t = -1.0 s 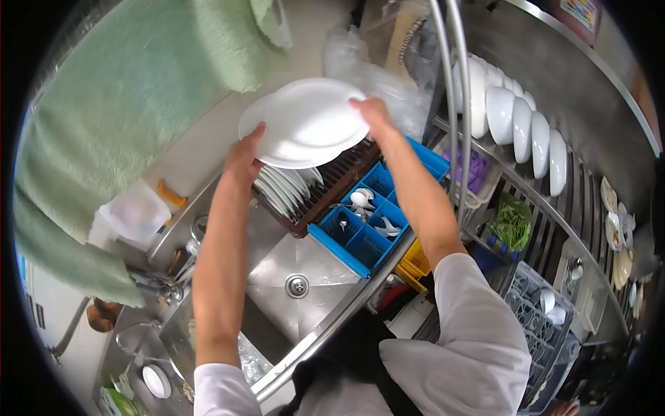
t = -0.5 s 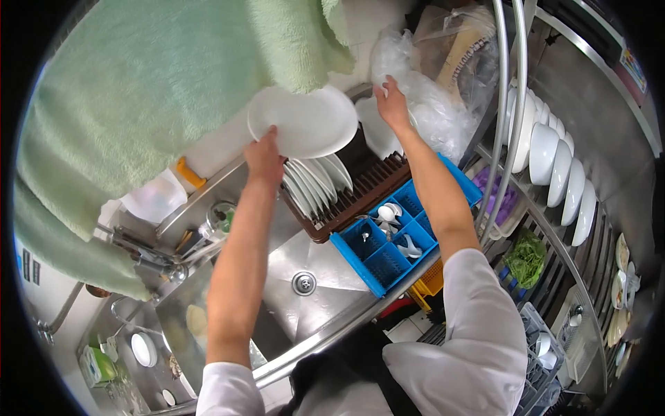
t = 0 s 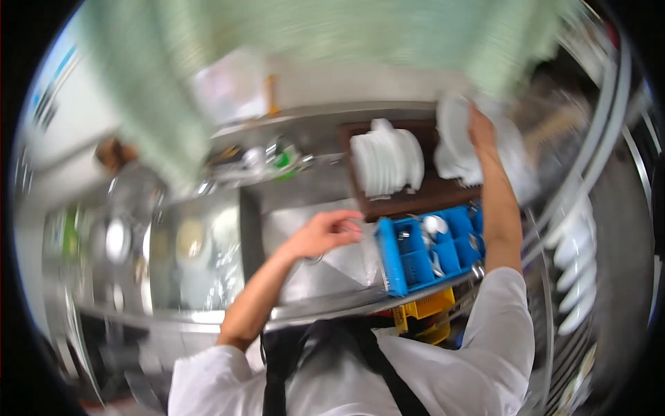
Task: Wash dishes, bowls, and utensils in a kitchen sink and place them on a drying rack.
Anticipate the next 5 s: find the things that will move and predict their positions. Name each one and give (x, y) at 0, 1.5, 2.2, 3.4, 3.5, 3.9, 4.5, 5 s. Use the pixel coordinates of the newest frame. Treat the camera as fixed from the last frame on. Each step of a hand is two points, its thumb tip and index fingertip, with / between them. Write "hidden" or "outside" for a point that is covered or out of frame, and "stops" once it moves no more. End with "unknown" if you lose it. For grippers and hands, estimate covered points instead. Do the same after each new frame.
beige shallow bowl: (191, 240) (191, 240) (197, 231) (581, 334) (581, 330) (578, 337) stops
round white plate: hidden hidden hidden hidden hidden hidden (343, 253) (479, 156)
round white plate: hidden hidden (232, 276) (244, 238) (259, 241) (326, 230) (347, 221) (336, 233)
left hand: (352, 232)/(354, 214) (214, 258)/(211, 252) (209, 290)/(213, 288) (216, 257)/(221, 245) (230, 261)/(235, 247) (297, 240)/(301, 231) (313, 225)/(319, 229) (310, 255)/(314, 242)
right hand: (474, 117)/(474, 105) (214, 263)/(232, 253) (221, 249)/(214, 226) (567, 341)/(586, 341) (559, 338)/(578, 338) (359, 241)/(375, 230) (359, 254)/(363, 245) (495, 170)/(500, 168)

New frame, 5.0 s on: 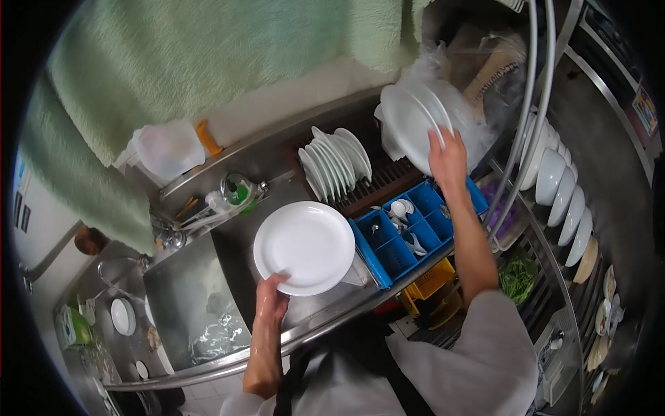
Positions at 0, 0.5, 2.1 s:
round white plate: (412, 127) (385, 119) hidden
round white plate: (303, 248) (293, 243) (367, 120)
left hand: (286, 275)/(286, 262) (279, 271)/(276, 263) (211, 344)/(206, 340)
right hand: (432, 135)/(437, 131) (393, 105)/(399, 104) (374, 108)/(379, 102)

